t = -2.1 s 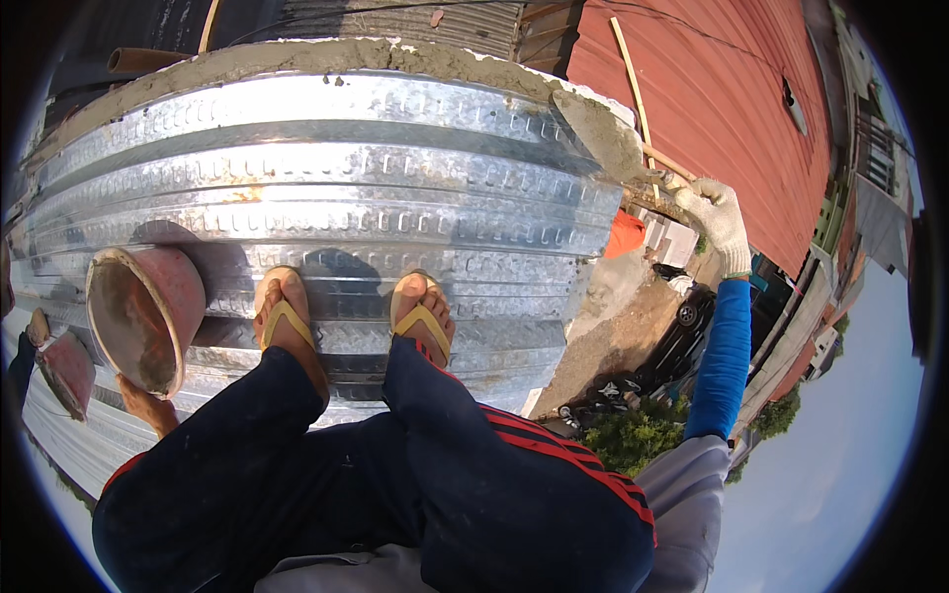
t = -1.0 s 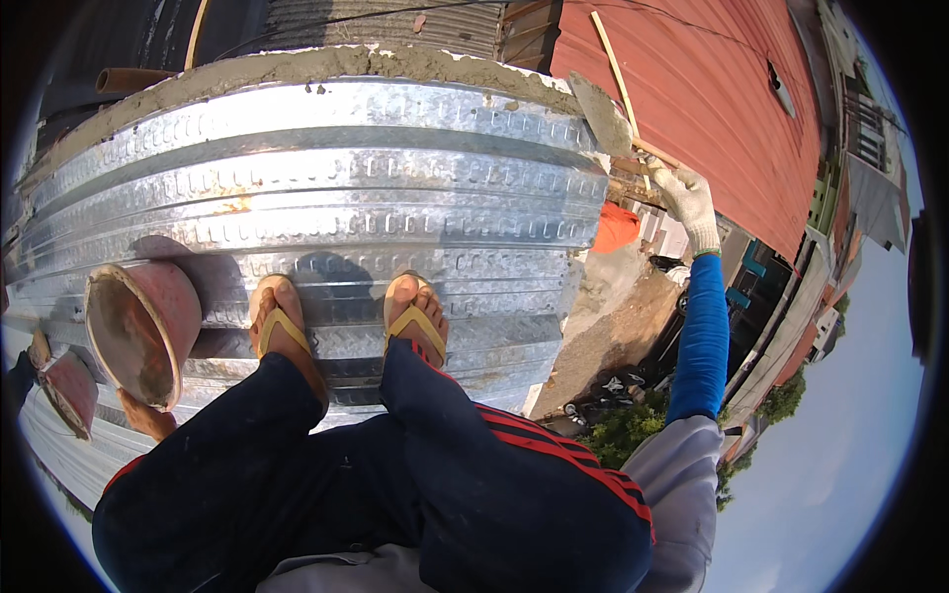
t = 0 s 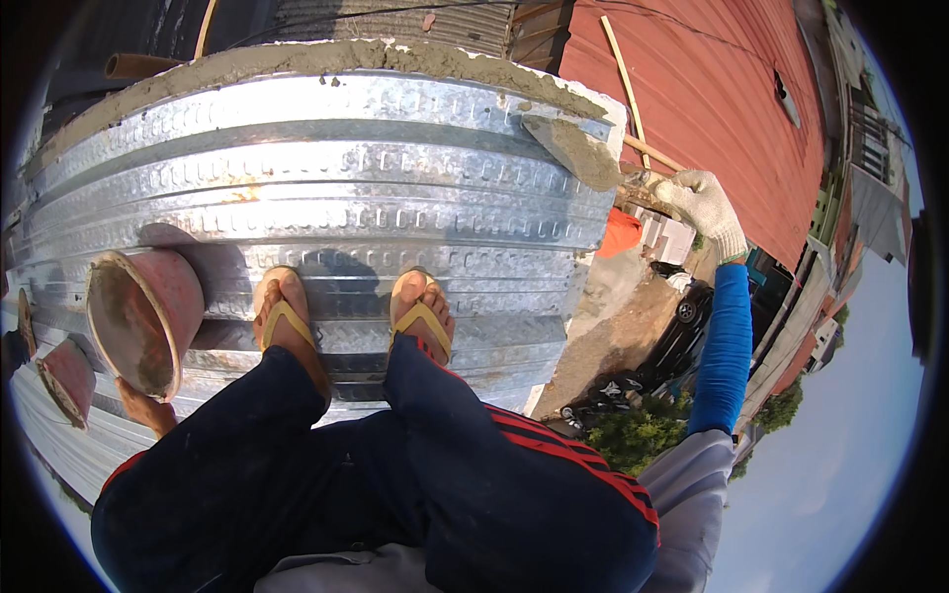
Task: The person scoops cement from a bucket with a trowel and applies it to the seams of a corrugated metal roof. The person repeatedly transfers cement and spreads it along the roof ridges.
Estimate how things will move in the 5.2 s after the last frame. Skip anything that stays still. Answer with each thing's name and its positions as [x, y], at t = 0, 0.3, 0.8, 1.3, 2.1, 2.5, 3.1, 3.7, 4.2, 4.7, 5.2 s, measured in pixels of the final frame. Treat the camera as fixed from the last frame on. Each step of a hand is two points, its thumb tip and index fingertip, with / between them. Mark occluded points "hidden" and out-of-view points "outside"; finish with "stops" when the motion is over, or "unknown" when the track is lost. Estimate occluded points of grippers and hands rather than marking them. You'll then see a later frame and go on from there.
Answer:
cement trowel with wooden handle: [593, 163] [579, 144] [579, 141] [579, 136] [560, 110] [542, 98] [511, 86] [477, 74] [493, 70] [461, 67] [453, 62]
left hand: [136, 382]/[118, 375] [133, 384]/[121, 375] [135, 385]/[119, 376] [137, 383]/[120, 375] [140, 381]/[120, 376] [138, 382]/[121, 376] [135, 383]/[126, 373] [130, 380]/[131, 369] stops
right hand: [659, 190]/[668, 205] [642, 159]/[652, 177] [647, 155]/[648, 175] [643, 174]/[651, 192] [608, 162]/[618, 166] [596, 147]/[614, 146] [568, 136]/[590, 125] [542, 111]/[566, 101] [578, 66]/[585, 98] [540, 52]/[561, 78] [524, 51]/[562, 78]

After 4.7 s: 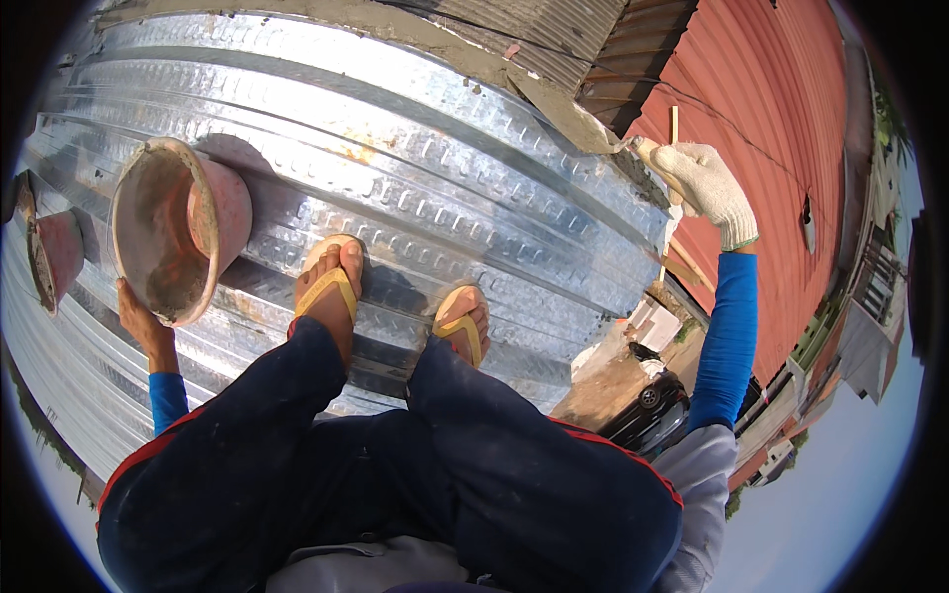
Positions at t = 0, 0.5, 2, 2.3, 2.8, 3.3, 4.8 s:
cement trowel with wooden handle: [586, 127] [579, 119] [584, 84] [557, 111] [647, 149] [633, 172] [562, 107]
right hand: [656, 147]/[658, 170] [642, 139]/[658, 170] [597, 168]/[614, 151] [613, 182]/[615, 179] [675, 235]/[688, 221] [661, 236]/[679, 218] [625, 160]/[634, 157]

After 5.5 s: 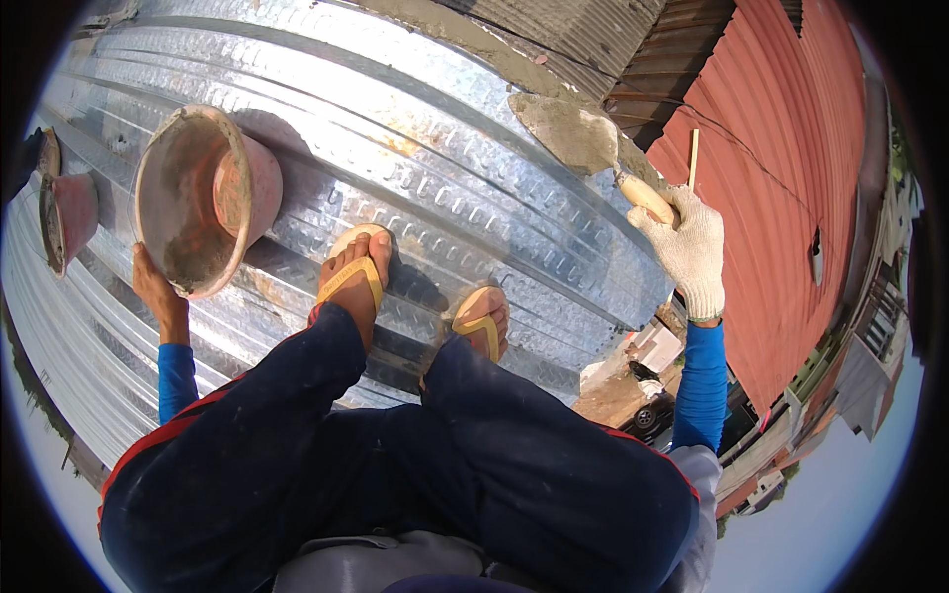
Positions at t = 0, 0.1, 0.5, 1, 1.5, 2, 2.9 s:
cement trowel with wooden handle: [587, 144] [592, 130] [590, 120] [592, 117] [580, 135] [549, 132] [567, 152]
right hand: [634, 216]/[660, 205] [639, 209]/[664, 196] [623, 204]/[639, 191] [623, 201]/[651, 189] [628, 216]/[652, 205] [628, 166]/[628, 180] [649, 204]/[635, 206]

